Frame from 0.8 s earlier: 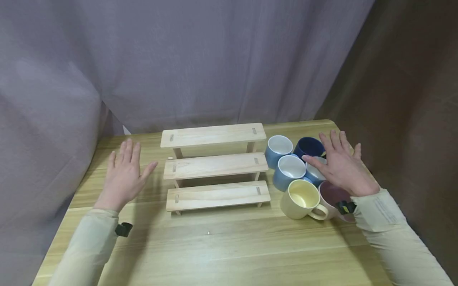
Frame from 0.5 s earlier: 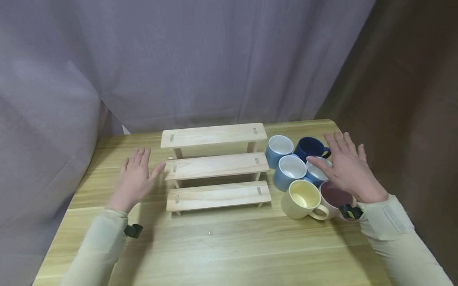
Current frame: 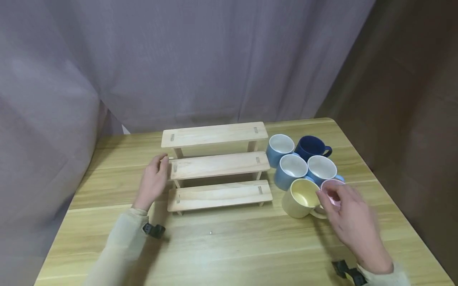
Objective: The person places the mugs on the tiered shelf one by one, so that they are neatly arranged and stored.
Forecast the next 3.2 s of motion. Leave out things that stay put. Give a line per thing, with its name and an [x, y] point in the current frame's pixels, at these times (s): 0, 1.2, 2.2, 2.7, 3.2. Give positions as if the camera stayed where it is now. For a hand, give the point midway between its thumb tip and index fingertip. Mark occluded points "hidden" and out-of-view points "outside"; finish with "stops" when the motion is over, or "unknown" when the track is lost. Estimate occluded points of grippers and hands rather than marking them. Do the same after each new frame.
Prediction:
yellow mug: [301, 199] [300, 198] [303, 201] [305, 188] [284, 167]
right hand: [327, 190] [322, 211] [327, 212] [333, 200] [313, 178]

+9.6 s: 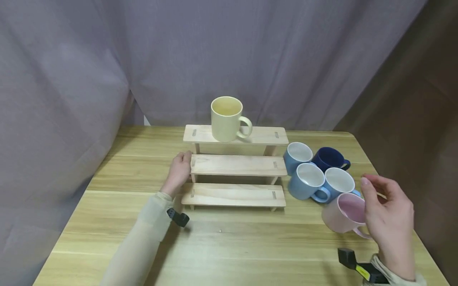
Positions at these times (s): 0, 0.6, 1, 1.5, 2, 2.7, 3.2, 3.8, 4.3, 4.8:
pink mug: [346, 212] [346, 212] [346, 212] [348, 213] [346, 212] [345, 217] [349, 218] [337, 195] [316, 152] [298, 134]

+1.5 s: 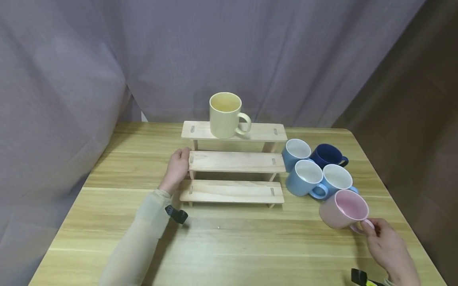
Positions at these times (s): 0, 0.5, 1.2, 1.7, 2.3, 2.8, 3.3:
pink mug: [345, 209] [343, 208] [342, 213] [346, 214] [335, 191] [315, 149] [297, 131]
right hand: [371, 218] [366, 221] [367, 223] [370, 226] [362, 201] [340, 157] [319, 137]

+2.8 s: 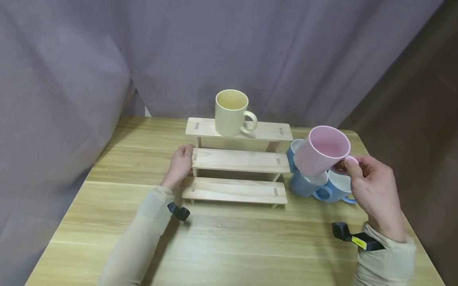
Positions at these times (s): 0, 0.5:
pink mug: [322, 151] [304, 131]
right hand: [348, 160] [327, 138]

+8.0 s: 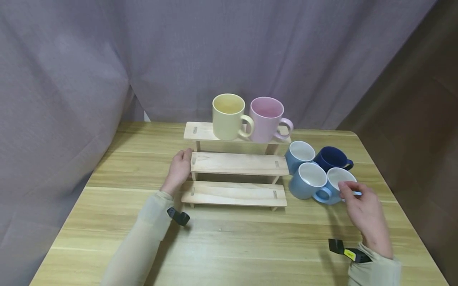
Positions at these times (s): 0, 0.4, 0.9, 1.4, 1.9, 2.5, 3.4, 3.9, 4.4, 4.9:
light blue mug with white inside: [308, 180] [308, 180] [308, 180] [308, 180] [307, 181] [305, 181] [308, 185] [310, 188] [314, 187] [319, 176]
right hand: [348, 184] [349, 184] [352, 186] [343, 185] [337, 188] [325, 192] [325, 196] [329, 198] [335, 197] [341, 190]

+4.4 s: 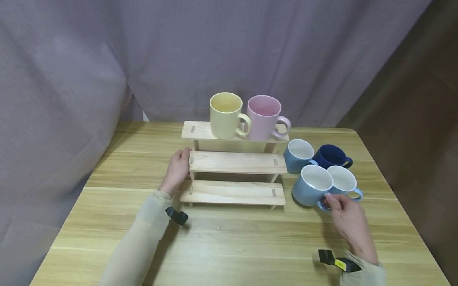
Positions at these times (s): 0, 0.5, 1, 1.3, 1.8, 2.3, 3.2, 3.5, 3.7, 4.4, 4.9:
light blue mug with white inside: [313, 185] [317, 174] [286, 163] [269, 163] [251, 161] [235, 158] [225, 153] stops
right hand: [334, 195] [339, 188] [311, 176] [293, 173] [276, 169] [260, 164] [248, 156] [247, 155] [248, 154] [275, 156] [329, 163]

